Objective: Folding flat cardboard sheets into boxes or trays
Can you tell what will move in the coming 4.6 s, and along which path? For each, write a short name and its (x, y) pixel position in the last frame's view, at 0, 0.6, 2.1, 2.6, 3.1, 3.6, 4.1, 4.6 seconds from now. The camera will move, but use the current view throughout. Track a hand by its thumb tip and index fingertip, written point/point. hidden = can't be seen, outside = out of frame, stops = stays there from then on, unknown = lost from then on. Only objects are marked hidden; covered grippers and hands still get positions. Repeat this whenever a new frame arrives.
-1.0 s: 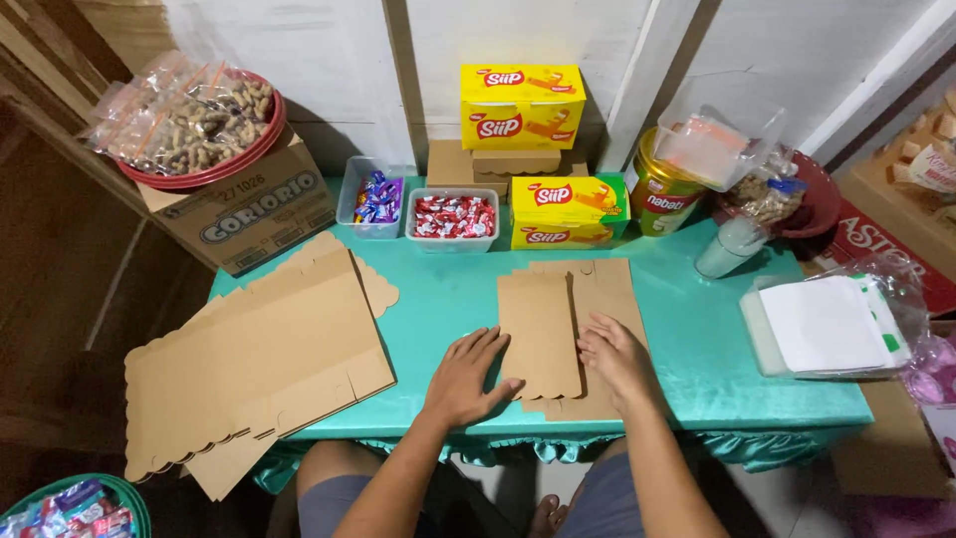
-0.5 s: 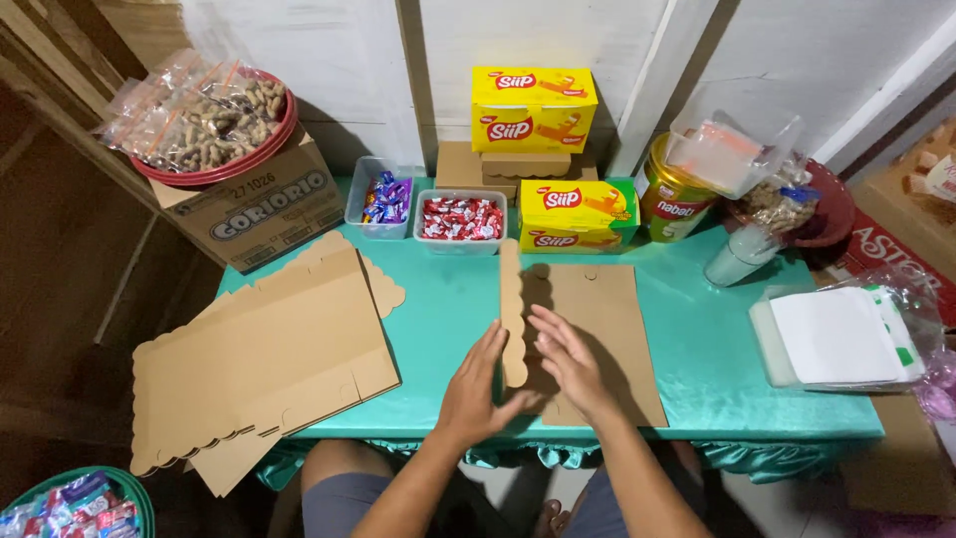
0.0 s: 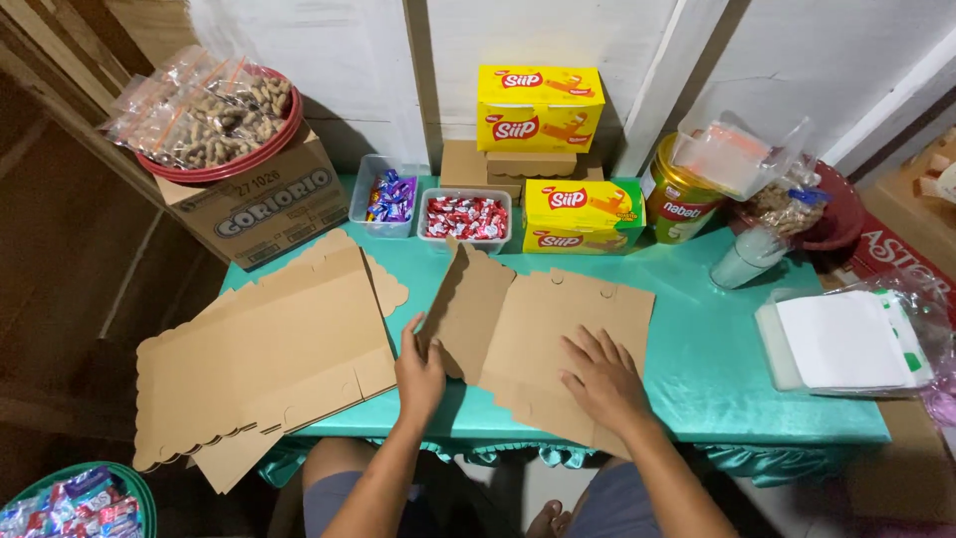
brown scalloped cardboard box blank: (545, 341) (542, 400) (539, 411) stops
left hand: (432, 341)/(423, 314) (453, 327)/(434, 295) (479, 332)/(461, 299) (478, 330)/(465, 298) (480, 331)/(468, 299) (469, 329)/(438, 302) (469, 337)/(455, 297) (451, 335)/(443, 298)
right hand: (563, 374)/(563, 339) (546, 429)/(556, 403) (562, 295)/(566, 286) (558, 297)/(560, 287) (550, 303)/(547, 273) (545, 304)/(548, 277) (470, 314)/(475, 306) (466, 322)/(467, 318)

